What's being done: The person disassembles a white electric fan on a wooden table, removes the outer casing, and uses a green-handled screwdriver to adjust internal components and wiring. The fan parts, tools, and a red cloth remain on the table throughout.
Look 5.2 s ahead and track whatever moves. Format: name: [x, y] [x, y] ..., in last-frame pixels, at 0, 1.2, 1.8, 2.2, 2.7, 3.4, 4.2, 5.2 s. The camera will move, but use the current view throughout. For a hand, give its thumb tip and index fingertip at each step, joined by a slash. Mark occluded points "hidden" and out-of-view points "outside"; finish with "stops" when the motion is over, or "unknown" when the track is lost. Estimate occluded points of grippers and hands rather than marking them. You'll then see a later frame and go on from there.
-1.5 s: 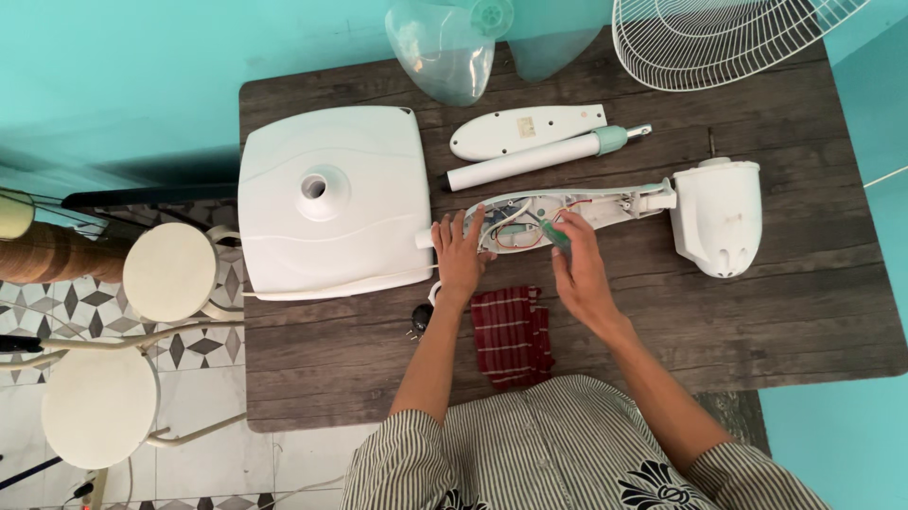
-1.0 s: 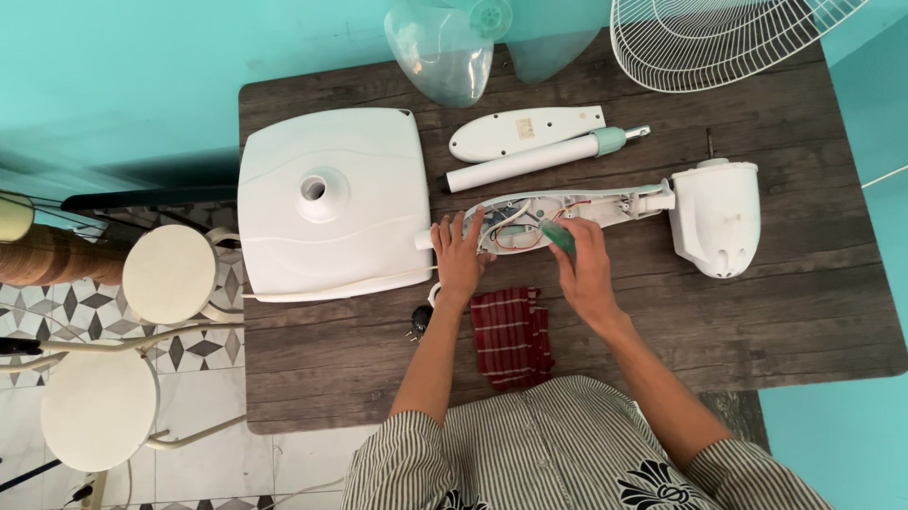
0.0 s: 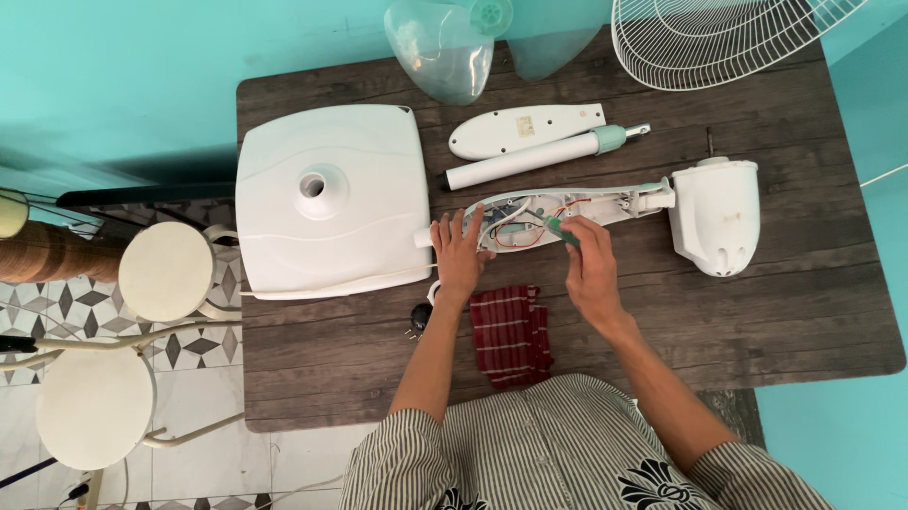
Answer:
right hand: [570, 245]/[563, 223] [555, 242]/[552, 221] [555, 249]/[560, 225] [555, 247]/[560, 224] [556, 254]/[560, 229] [564, 249]/[562, 224] [562, 252]/[563, 226] [552, 250]/[561, 229]

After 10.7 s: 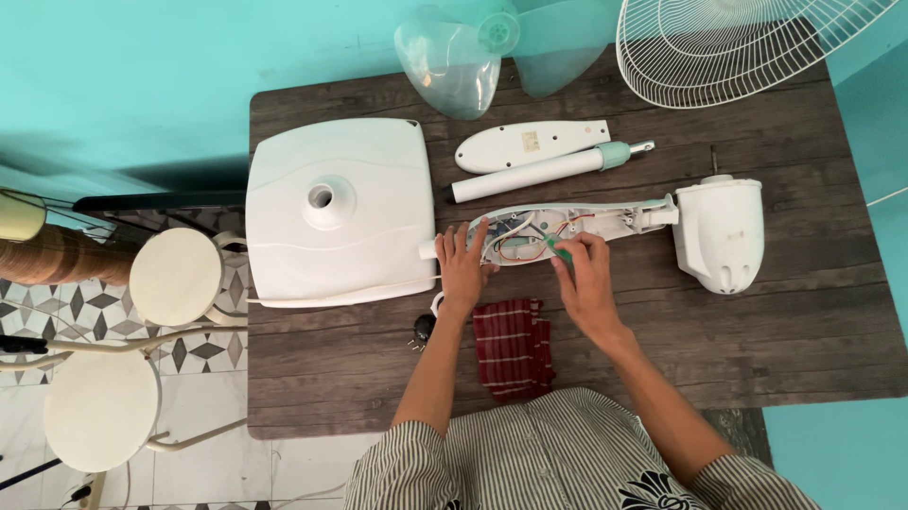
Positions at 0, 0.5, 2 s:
right hand: [555, 261]/[557, 246] [569, 261]/[564, 244] [579, 269]/[578, 257]

